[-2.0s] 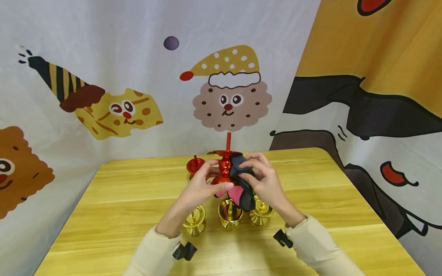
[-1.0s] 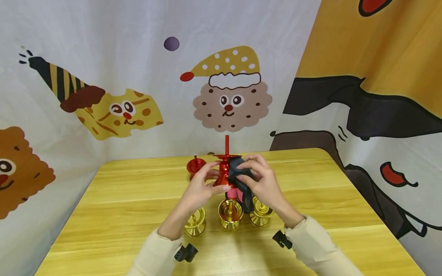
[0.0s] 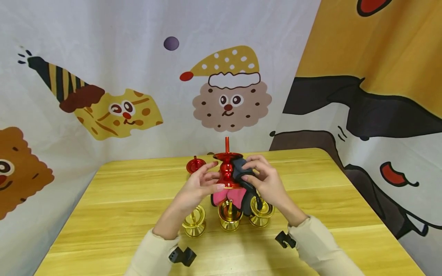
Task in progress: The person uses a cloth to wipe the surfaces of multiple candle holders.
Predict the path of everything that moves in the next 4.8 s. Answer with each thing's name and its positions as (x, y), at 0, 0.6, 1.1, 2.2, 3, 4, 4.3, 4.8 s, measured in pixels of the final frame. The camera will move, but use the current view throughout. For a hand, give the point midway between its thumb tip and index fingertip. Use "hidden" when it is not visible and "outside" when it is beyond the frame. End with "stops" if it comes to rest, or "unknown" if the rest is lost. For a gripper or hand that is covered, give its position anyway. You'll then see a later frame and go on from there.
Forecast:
red candle holder: (227, 169) (226, 176) (219, 175) (194, 188) stops
red candle holder: (195, 166) (195, 166) (195, 166) (195, 166) (195, 166) (168, 160) (181, 149) (216, 162)
gray and pink cloth: (240, 186) (241, 187) (240, 187) (267, 174) (268, 176) (268, 176) (263, 171) (247, 170)
left hand: (222, 173) (220, 165) (206, 161) (186, 186) (184, 171) (163, 158) (176, 149) (208, 162)
right hand: (243, 175) (243, 178) (240, 176) (274, 160) (273, 162) (273, 162) (271, 157) (256, 160)

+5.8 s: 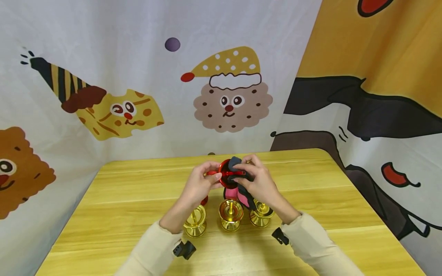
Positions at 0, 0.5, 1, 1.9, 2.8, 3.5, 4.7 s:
left hand: (223, 172) (226, 173) (228, 176) (227, 172) (232, 176) stops

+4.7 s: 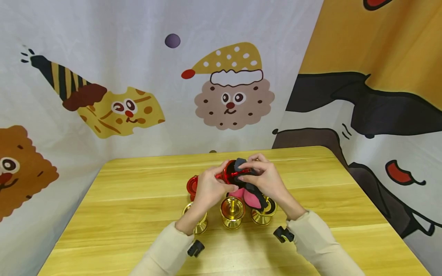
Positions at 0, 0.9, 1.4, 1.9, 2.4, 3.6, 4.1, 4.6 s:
left hand: (235, 174) (231, 170) (228, 173) (225, 166) (226, 165) (226, 163) (229, 171) (224, 170)

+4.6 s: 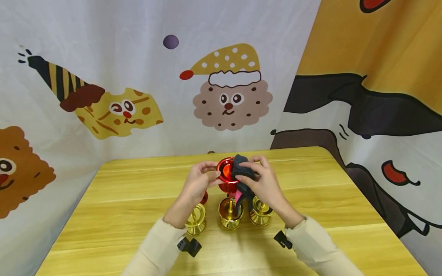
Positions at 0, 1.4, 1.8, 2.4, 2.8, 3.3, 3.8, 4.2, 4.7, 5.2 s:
left hand: (222, 170) (222, 167) (222, 167) (215, 161) (217, 158) (227, 171) stops

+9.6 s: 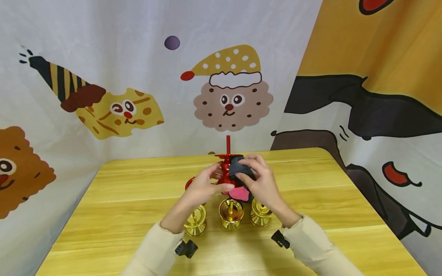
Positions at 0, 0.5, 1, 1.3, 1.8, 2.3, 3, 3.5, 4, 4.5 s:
red candle holder: (226, 169) (229, 171) (227, 173) (225, 171) (185, 150) (178, 164) (183, 176) (191, 171) (196, 169) (196, 169)
gray and pink cloth: (240, 178) (243, 181) (242, 180) (241, 180) (258, 170) (275, 178) (275, 181) (275, 182) (278, 182) (312, 194)
left hand: (229, 172) (224, 169) (215, 158) (210, 159) (172, 145) (168, 163) (174, 175) (181, 173) (186, 170) (185, 171)
right hand: (239, 169) (244, 169) (241, 171) (243, 168) (269, 155) (281, 160) (283, 164) (283, 165) (292, 164) (317, 172)

